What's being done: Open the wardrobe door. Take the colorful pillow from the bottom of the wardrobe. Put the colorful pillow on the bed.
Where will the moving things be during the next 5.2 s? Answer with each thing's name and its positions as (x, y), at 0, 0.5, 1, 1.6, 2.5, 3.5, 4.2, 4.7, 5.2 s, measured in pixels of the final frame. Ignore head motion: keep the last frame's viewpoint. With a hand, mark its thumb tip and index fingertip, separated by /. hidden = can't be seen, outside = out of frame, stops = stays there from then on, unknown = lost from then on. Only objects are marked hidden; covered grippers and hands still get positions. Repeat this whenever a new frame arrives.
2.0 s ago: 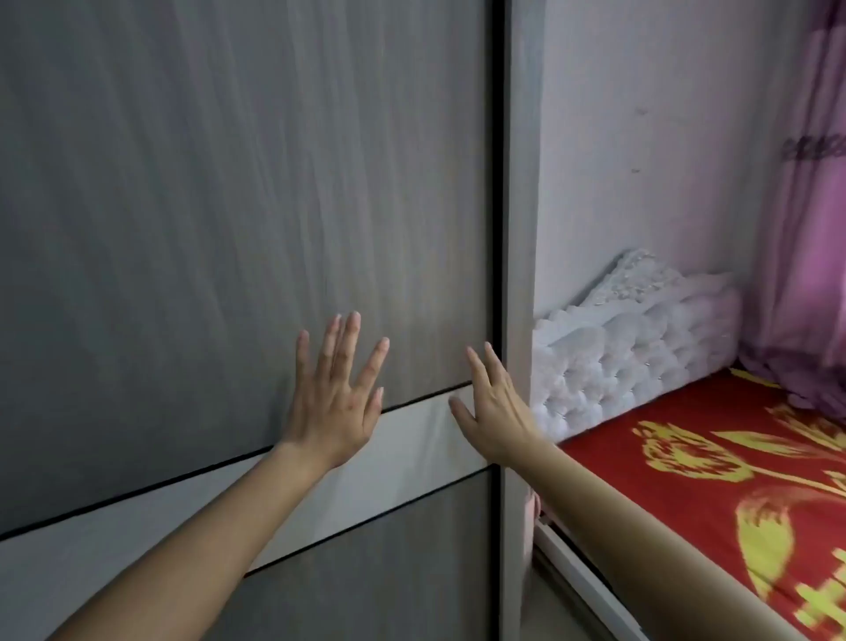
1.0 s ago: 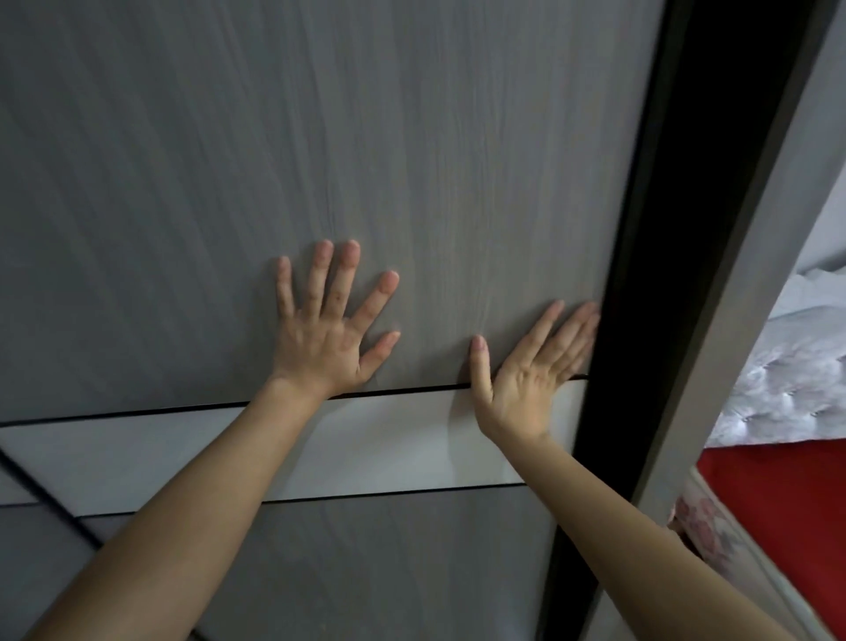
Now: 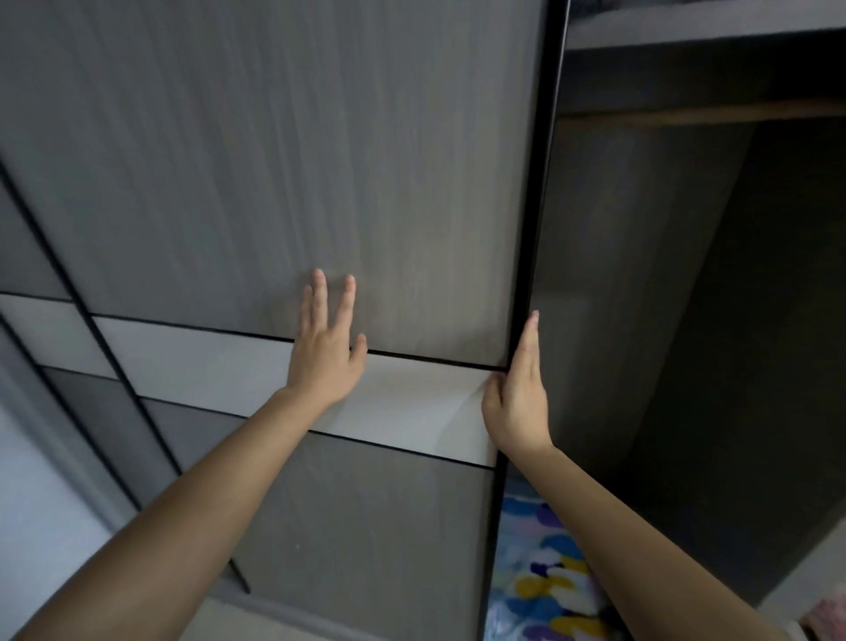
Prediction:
gray sliding wardrobe door: (304, 264) (234, 297) (190, 298) (310, 527) stops
colorful patterned pillow: (549, 575) (549, 575) (549, 575) (549, 575) (549, 575) (500, 528) (515, 584) (528, 601) outside
left hand: (361, 335)/(348, 277) (317, 379)/(305, 320) (275, 382)/(265, 327) (434, 413)/(445, 381) (502, 484)/(496, 457) (488, 515)/(478, 503) (494, 601)/(481, 570) (499, 625)/(492, 594) outside
right hand: (501, 378)/(536, 312) (402, 425)/(406, 357) (345, 417)/(334, 366) (510, 468)/(514, 444) (563, 504)/(560, 484) (504, 536)/(526, 506) (528, 619)/(539, 592) outside/(565, 639) outside

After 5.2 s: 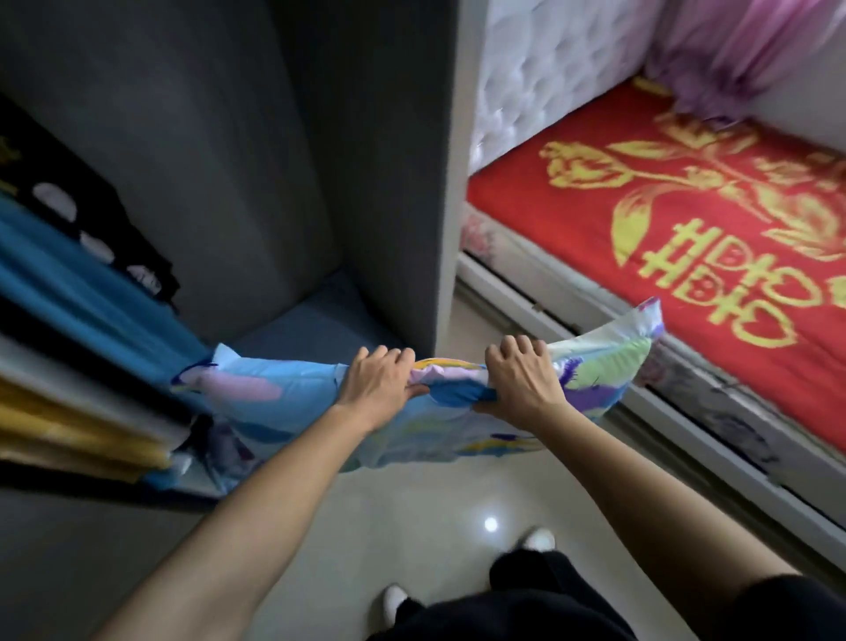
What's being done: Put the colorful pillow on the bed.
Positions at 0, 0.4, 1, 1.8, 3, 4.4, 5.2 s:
colorful patterned pillow: (430, 403) (528, 347) (625, 297) (660, 140) (616, 92) (581, 162) (575, 165)
left hand: (428, 390)/(402, 373) (612, 323)/(588, 310) (687, 248)/(654, 235) (659, 97)/(670, 80) (601, 32)/(601, 33) (548, 135)/(538, 132) (558, 125)/(553, 120)
right hand: (479, 414)/(499, 372) (734, 344)/(745, 333) (728, 268)/(708, 245) (731, 108)/(729, 83) (642, 96)/(636, 118) (602, 171)/(619, 176) (601, 144)/(622, 140)

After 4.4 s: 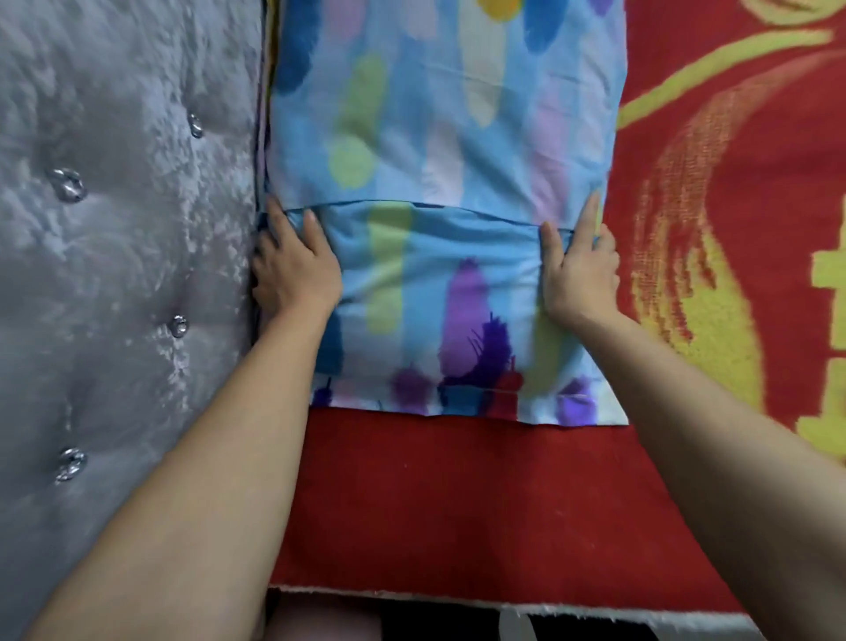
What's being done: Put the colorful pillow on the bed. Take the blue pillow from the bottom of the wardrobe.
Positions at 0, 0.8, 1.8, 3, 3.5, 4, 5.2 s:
left hand: (306, 211)/(265, 200) (340, 295)/(290, 239) unknown
right hand: (549, 227)/(598, 195) (570, 285)/(633, 195) unknown

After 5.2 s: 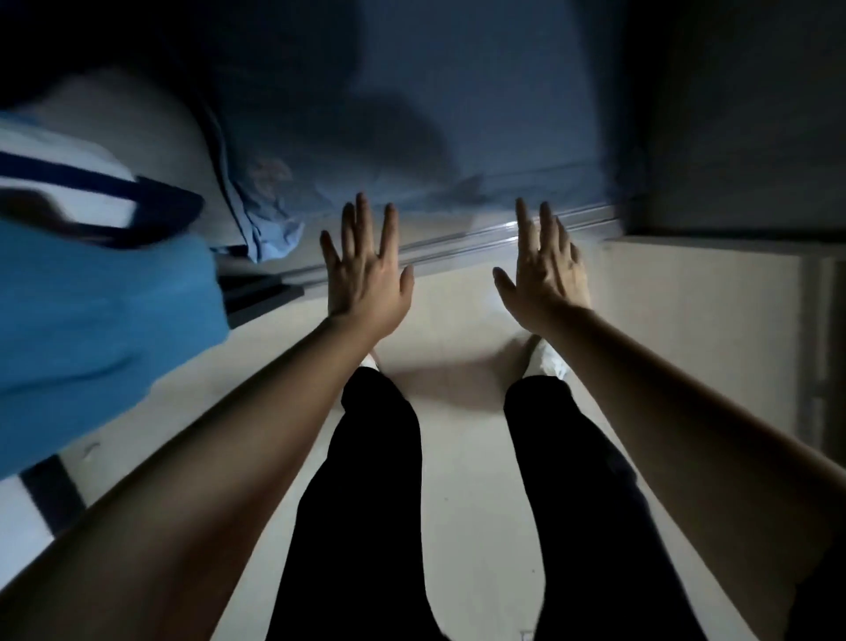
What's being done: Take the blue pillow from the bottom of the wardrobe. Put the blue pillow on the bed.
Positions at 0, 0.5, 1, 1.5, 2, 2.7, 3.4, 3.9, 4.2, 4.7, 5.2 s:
plain blue pillow: (416, 106) (416, 106) (411, 137) (424, 173) (474, 206) (558, 525) hidden hidden hidden hidden hidden
left hand: (410, 265)/(385, 205) (407, 234)/(399, 175) (375, 178)/(387, 161) (417, 263)/(405, 202) (392, 246)/(416, 203) (444, 456)/(516, 428) unknown
right hand: (498, 266)/(530, 198) (461, 226)/(489, 210) (457, 146)/(452, 162) (484, 228)/(483, 244) (466, 255)/(513, 227) (639, 550)/(652, 482) unknown

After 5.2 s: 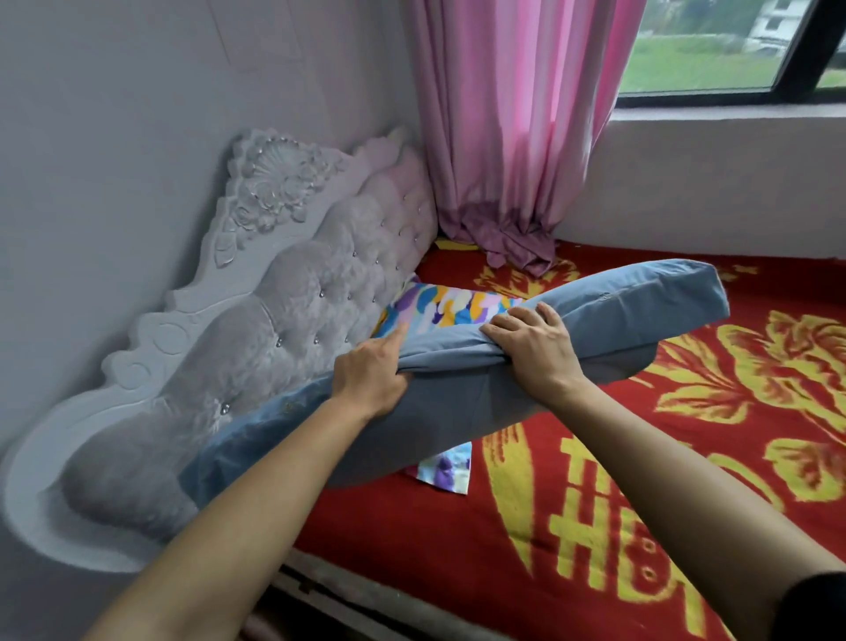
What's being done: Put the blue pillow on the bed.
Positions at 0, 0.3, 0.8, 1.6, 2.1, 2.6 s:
plain blue pillow: (449, 390) (402, 357) (390, 333) (422, 323) (419, 341) (416, 341)
left hand: (406, 366)/(406, 317) (363, 333)/(377, 322) (375, 308)/(369, 321) (369, 286)/(370, 296) (372, 349)/(360, 342) (385, 369)/(376, 353)
right hand: (503, 341)/(486, 330) (459, 319)/(449, 289) (455, 362)/(492, 376) (476, 337)/(486, 360) (453, 361)/(479, 361) (408, 376)/(428, 363)

